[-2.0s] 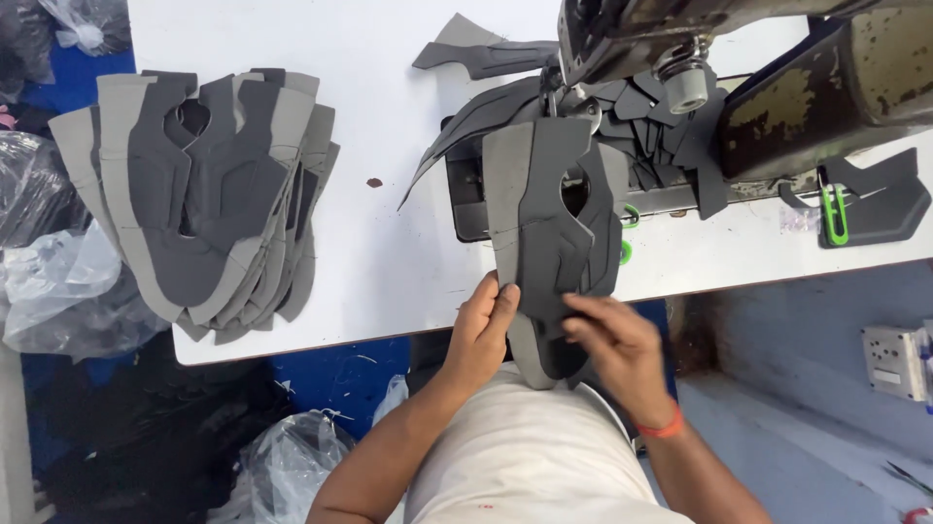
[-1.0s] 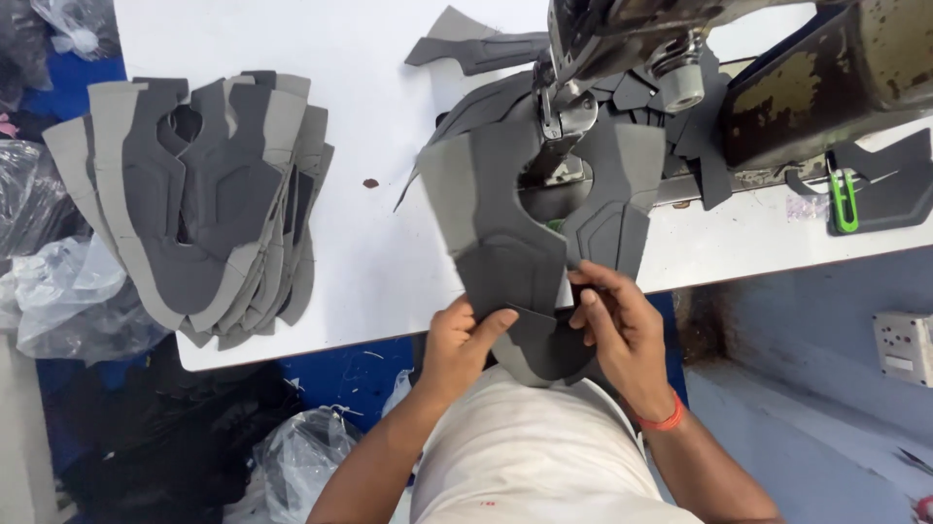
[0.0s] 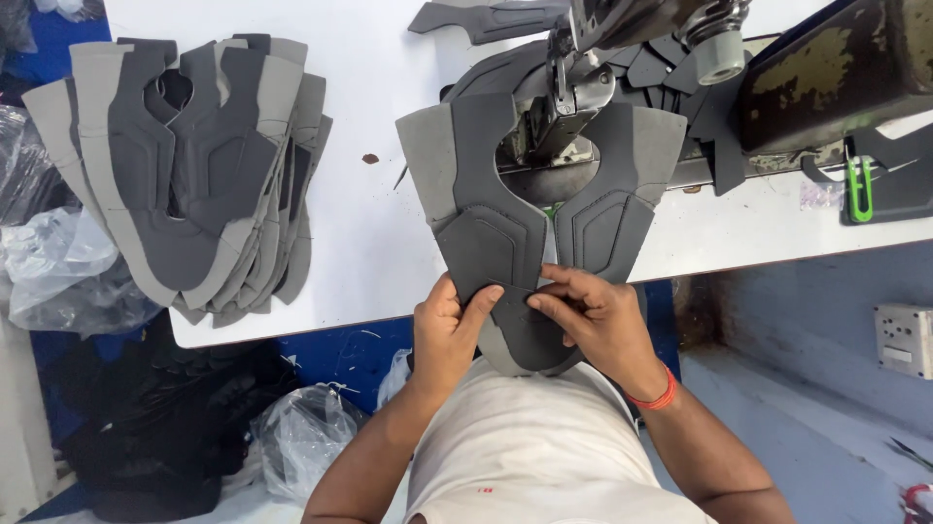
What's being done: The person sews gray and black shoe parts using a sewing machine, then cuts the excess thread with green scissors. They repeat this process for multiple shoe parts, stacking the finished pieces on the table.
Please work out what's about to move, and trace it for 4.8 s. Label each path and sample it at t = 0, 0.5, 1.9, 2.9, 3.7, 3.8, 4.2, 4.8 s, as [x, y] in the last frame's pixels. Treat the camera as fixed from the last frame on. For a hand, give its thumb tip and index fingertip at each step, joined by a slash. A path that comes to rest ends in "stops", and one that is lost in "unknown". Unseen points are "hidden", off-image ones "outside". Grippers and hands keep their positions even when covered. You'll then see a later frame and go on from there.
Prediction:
gray and black shoe upper: [528, 247] [529, 247] [551, 242] [546, 254] [582, 255] [581, 253] [586, 248] [582, 241]
left hand: [495, 290]/[488, 275] [512, 303]/[512, 294] [531, 286]/[527, 277] [545, 303]/[541, 291] [577, 327]/[572, 310] [577, 331]/[567, 313] [548, 259]/[532, 262] [547, 236]/[549, 235]
right hand: [541, 301]/[542, 270] [539, 308]/[543, 274] [614, 290]/[639, 240] [598, 301]/[597, 266] [604, 323]/[614, 286] [604, 324]/[615, 280] [606, 319]/[618, 279] [613, 304]/[625, 265]

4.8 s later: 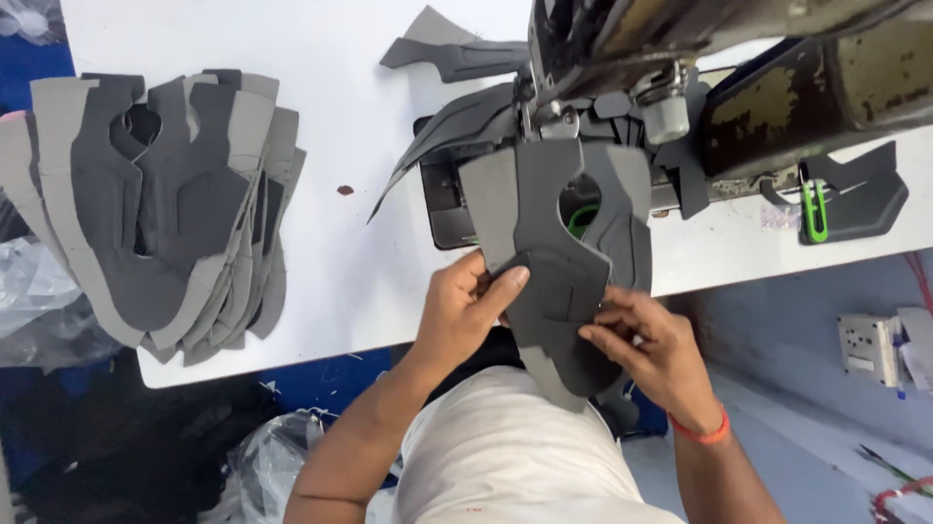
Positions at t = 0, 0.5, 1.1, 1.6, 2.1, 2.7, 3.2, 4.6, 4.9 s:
gray and black shoe upper: [557, 274] [562, 251] [563, 227] [555, 205] [544, 197] [542, 186] [540, 183] [494, 164] [493, 158]
left hand: [520, 273]/[523, 270] [525, 240]/[521, 250] [527, 199]/[530, 204] [520, 146]/[518, 161] [511, 138]/[493, 151] [516, 184]/[485, 123] [509, 199]/[481, 130] [494, 94]/[520, 57] [491, 106]/[485, 100]
right hand: [590, 333]/[600, 295] [591, 322]/[597, 283] [606, 284]/[612, 243] [592, 252]/[599, 208] [577, 239]/[589, 197] [577, 216]/[586, 183] [574, 211]/[585, 175] [524, 170]/[536, 187] [523, 170]/[539, 182]

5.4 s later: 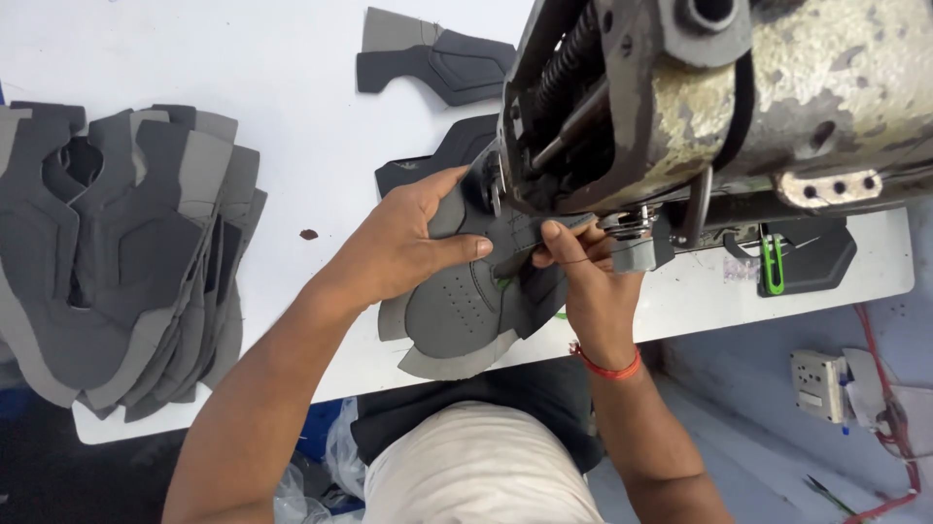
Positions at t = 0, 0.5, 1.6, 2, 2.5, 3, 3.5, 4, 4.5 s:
gray and black shoe upper: [474, 265] [476, 256] [522, 263] [521, 261] [479, 205] [469, 195] stops
gray and black shoe upper: [459, 80] [459, 80] [459, 80] [459, 80] [459, 80] [459, 80] [459, 80] [459, 80] [315, 210]
green scissors: hidden [562, 314] [562, 314] [562, 314] [562, 314] [562, 314] [562, 314] [546, 308] [531, 325]
left hand: [493, 250]/[486, 173] [482, 242]/[476, 167] [487, 206]/[497, 137] [492, 204]/[515, 159] [484, 229]/[461, 165] [483, 229]/[449, 167] [486, 223]/[443, 171] [370, 183]/[368, 169] [275, 139]/[256, 170]
right hand: [554, 227]/[558, 224] [549, 223]/[560, 212] [534, 291]/[508, 287] [511, 300]/[489, 296] [599, 257]/[620, 219] [549, 282]/[561, 245] [561, 258]/[580, 224] [580, 313]/[571, 287] [561, 377]/[570, 371]

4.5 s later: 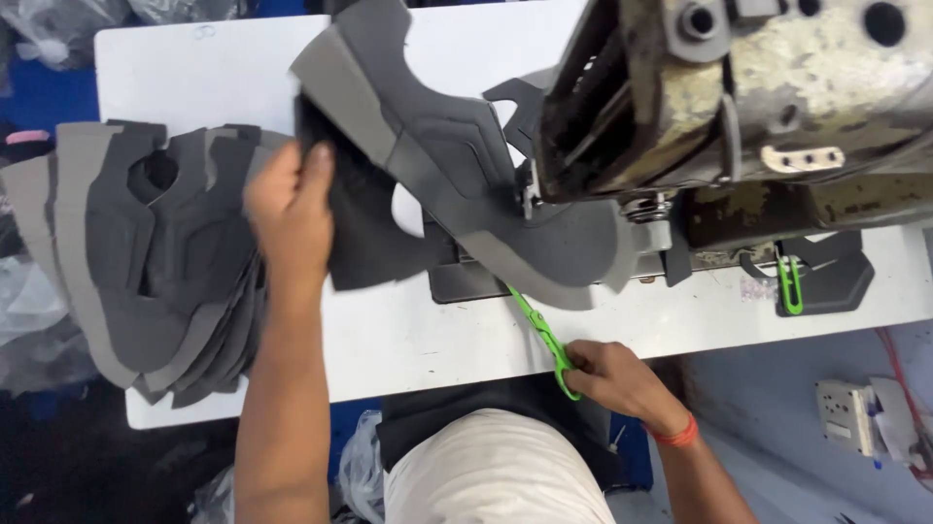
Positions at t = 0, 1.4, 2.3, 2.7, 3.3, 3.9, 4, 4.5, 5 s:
gray and black shoe upper: [488, 196] [488, 196] [456, 215] [462, 217] [446, 180] [466, 179] stops
gray and black shoe upper: [357, 204] [297, 214] [441, 66] stops
green scissors: [542, 329] [459, 318] [512, 286] stops
left hand: [323, 150]/[304, 177] [277, 302]/[255, 278] [486, 229]/[492, 238] [488, 228]/[493, 240] [488, 179]/[504, 208] [499, 356]/[486, 355] [499, 350]/[485, 352] [501, 351]/[485, 355] [158, 277]/[121, 271]
right hand: [571, 380]/[579, 376] [468, 388]/[485, 379] [563, 275]/[582, 222] [564, 263]/[585, 222] [575, 212]/[577, 237] [730, 136]/[725, 121] [758, 110]/[753, 94] [749, 85]/[751, 64] [670, 295]/[671, 292]

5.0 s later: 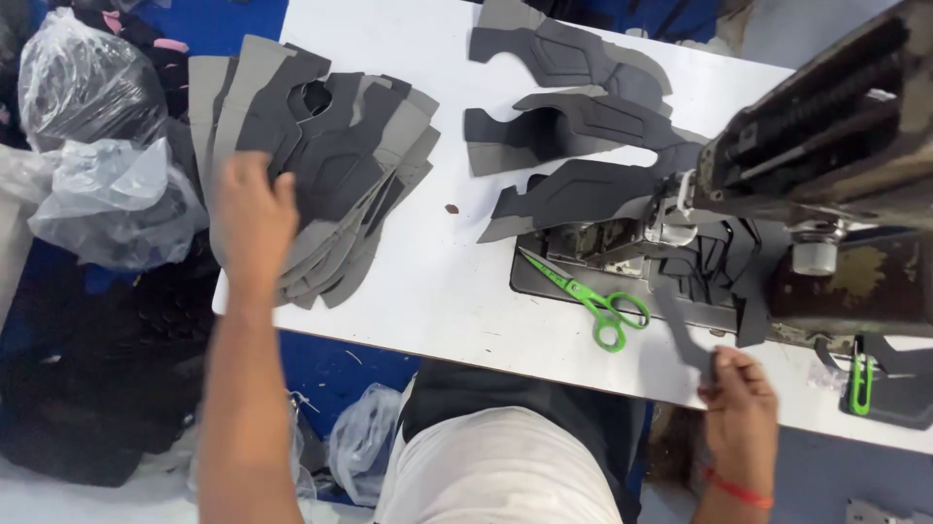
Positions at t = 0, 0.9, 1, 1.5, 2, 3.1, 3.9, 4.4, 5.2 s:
gray and black shoe upper: [292, 167] [279, 231] [342, 251] [664, 357] [650, 359] [594, 319] [616, 331] [631, 318] [595, 343]
small black angled shoe patch: [685, 332] [484, 375] [473, 384] [718, 414] [643, 367] [559, 328] [594, 336] [607, 322] [554, 343]
left hand: [290, 179]/[265, 163] [260, 239]/[240, 218] [304, 297]/[287, 272] [592, 381]/[592, 363] [603, 352]/[611, 354] [561, 361]/[556, 346] [588, 367]/[586, 347] [599, 358]/[597, 340] [566, 362]/[566, 341]
right hand: [734, 360]/[735, 357] [519, 391]/[506, 391] [511, 407]/[499, 399] [745, 409]/[727, 418] [633, 421]/[641, 396] outside/[776, 521] [673, 518]/[663, 496] outside [629, 412]/[622, 372]

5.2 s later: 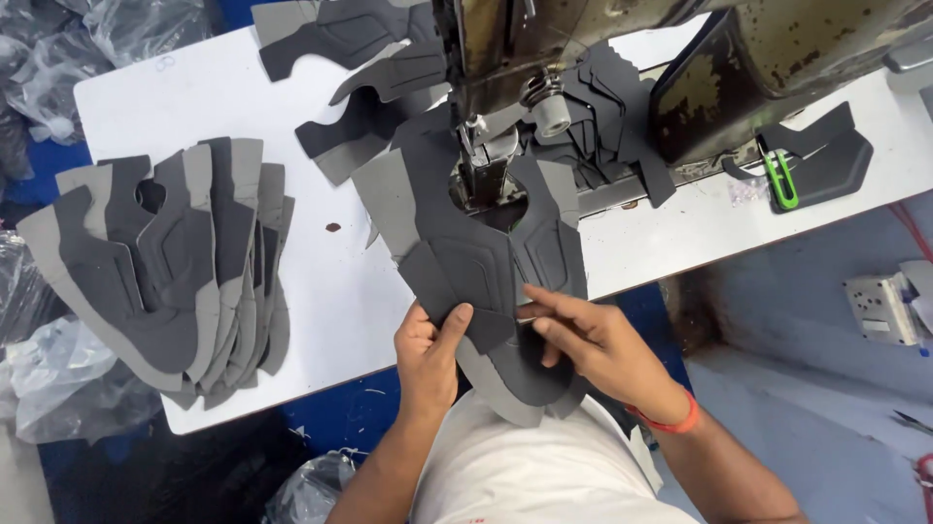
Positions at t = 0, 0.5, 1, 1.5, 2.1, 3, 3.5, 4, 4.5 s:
gray and black shoe upper: [488, 277] [489, 276] [490, 282] [503, 268] [505, 257] [506, 259] [507, 260] [489, 264] [505, 276]
small black angled shoe patch: [449, 298] [445, 295] [448, 305] [436, 298] [436, 291] [436, 291] [438, 292] [440, 292] [476, 304]
left hand: [467, 309]/[464, 289] [464, 311]/[454, 292] [488, 329]/[490, 314] [495, 316]/[490, 301] [492, 306]/[485, 291] [495, 307]/[491, 290] [498, 309]/[492, 289] [494, 314]/[486, 294] [520, 333]/[514, 309]
right hand: [544, 322]/[526, 288] [514, 335]/[509, 298] [521, 332]/[517, 304] [579, 318]/[593, 255] [575, 304]/[603, 240] [573, 305]/[601, 238] [574, 301]/[602, 239] [571, 283]/[572, 250] [547, 321]/[545, 296]

